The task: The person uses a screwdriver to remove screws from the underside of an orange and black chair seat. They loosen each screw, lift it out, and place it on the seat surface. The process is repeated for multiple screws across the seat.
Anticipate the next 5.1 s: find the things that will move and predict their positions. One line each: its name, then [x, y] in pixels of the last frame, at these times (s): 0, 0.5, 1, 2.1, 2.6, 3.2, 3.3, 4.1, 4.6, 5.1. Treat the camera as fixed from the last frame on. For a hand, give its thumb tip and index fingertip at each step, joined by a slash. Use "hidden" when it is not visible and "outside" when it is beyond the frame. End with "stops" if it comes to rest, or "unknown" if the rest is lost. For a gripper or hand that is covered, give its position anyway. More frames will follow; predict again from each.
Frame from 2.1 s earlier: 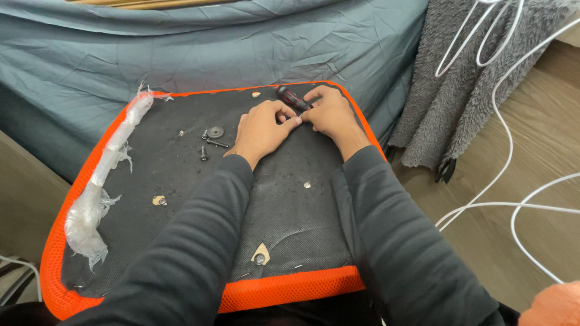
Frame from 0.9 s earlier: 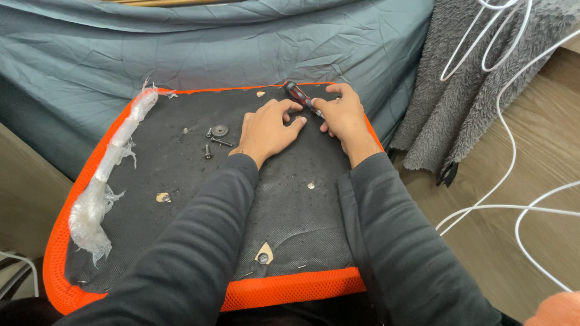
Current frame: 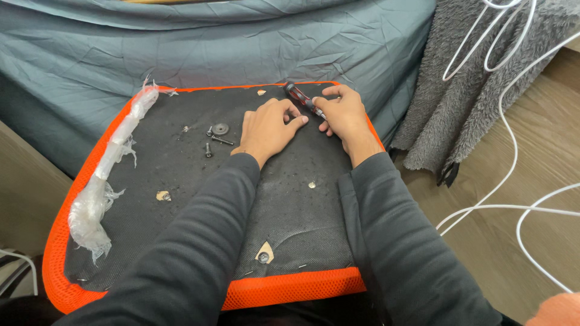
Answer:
red and black screwdriver: [307, 102] [307, 102] [307, 102] [306, 103] [306, 104] [307, 104] [307, 102] [328, 60] stops
right hand: [316, 101]/[324, 94] [315, 101]/[324, 93] [315, 101]/[323, 93] [313, 101]/[322, 93] [314, 102]/[322, 93] [314, 101]/[323, 92] [315, 99]/[329, 88] [326, 68]/[336, 59] [317, 70]/[333, 58] [317, 70]/[329, 62]

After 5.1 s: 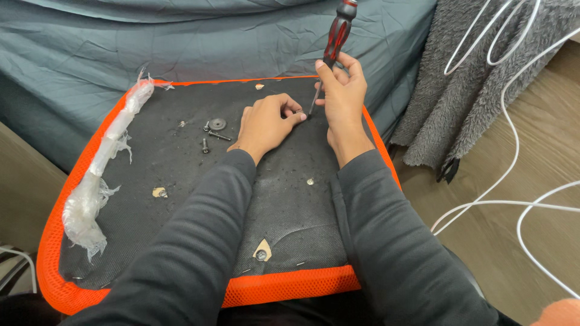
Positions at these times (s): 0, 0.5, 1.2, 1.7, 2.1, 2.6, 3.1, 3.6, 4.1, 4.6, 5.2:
red and black screwdriver: [330, 56] [319, 55] [321, 54] [321, 57] [337, 66] [337, 71] [339, 71] [337, 71] [308, 80] [298, 81] [299, 82]
short dark screw: [298, 112] [299, 111] hidden hidden hidden hidden [217, 112] stops
left hand: [302, 118]/[296, 114] [304, 118]/[295, 113] [301, 104]/[288, 105] [260, 99]/[254, 101] [239, 101]/[240, 101] [235, 110]/[237, 108] [209, 118]/[212, 107] [166, 78]/[184, 82] [156, 81]/[166, 84] [188, 137]/[195, 119] [192, 112]/[189, 111]
right hand: [318, 63]/[331, 54] [309, 61]/[312, 57] [310, 64]/[311, 62] [305, 64]/[306, 65] [315, 61]/[313, 68] [317, 62]/[313, 69] [316, 64]/[314, 70] [315, 65]/[313, 70] [284, 71]/[283, 83] [276, 71]/[272, 85] [277, 72]/[274, 87]

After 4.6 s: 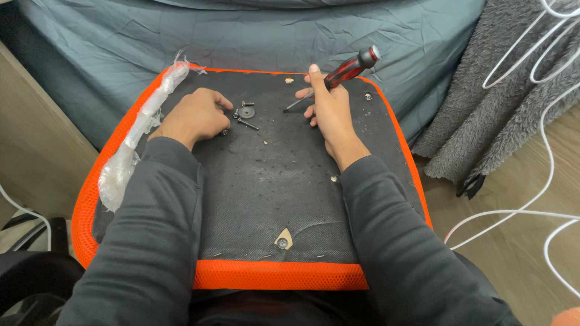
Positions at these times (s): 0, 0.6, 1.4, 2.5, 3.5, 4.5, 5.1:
red and black screwdriver: [333, 79] [334, 80] [335, 79] [341, 77] [344, 76] [345, 77] [350, 77]
dark metal screw: [225, 131] [225, 131] [244, 114] [285, 72] [293, 72] [294, 71] hidden
left hand: [220, 124]/[227, 107] [227, 100]/[224, 99] [237, 105]/[239, 111] [283, 77]/[284, 72] [286, 78]/[292, 74] [287, 75]/[292, 72] [292, 76]/[293, 73]
right hand: [314, 66]/[306, 81] [314, 68]/[307, 83] [316, 68]/[309, 83] [324, 63]/[319, 74] [326, 62]/[320, 71] [329, 61]/[325, 70] [333, 62]/[328, 73]

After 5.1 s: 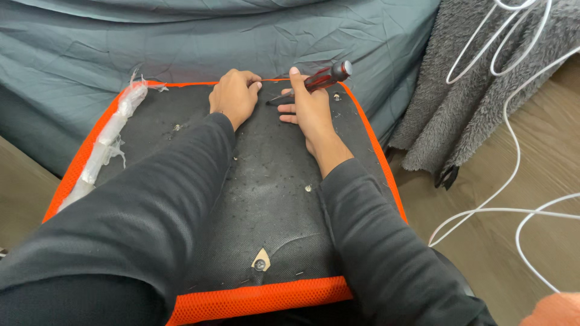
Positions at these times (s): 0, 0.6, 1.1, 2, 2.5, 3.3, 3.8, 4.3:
right hand: [293, 70]/[291, 80] [293, 71]/[290, 82] [289, 75]/[287, 85] [290, 75]/[287, 88] [289, 77]/[286, 88] [288, 77]/[286, 90] [301, 69]/[293, 86] [303, 68]/[293, 84]

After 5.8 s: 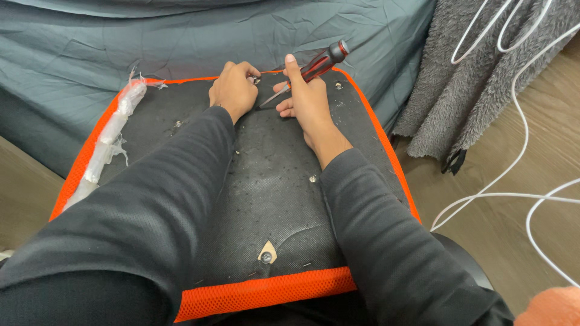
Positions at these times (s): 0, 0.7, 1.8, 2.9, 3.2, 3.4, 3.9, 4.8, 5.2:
red and black screwdriver: [306, 73] [306, 75] [299, 81] [296, 76] [296, 77] [293, 77] [289, 77] stops
left hand: [251, 79]/[255, 76] [250, 83]/[252, 76] [251, 79]/[253, 75] [254, 79]/[249, 80] [255, 78]/[246, 72] [252, 78]/[250, 77] [248, 77]/[251, 71] [254, 79]/[243, 72] [253, 80]/[243, 69]
right hand: [291, 57]/[284, 75] [290, 57]/[285, 76] [298, 53]/[289, 80] [304, 54]/[302, 62] [313, 51]/[304, 70] [310, 49]/[300, 77] [306, 49]/[296, 82] [307, 48]/[292, 79] [307, 49]/[292, 80]

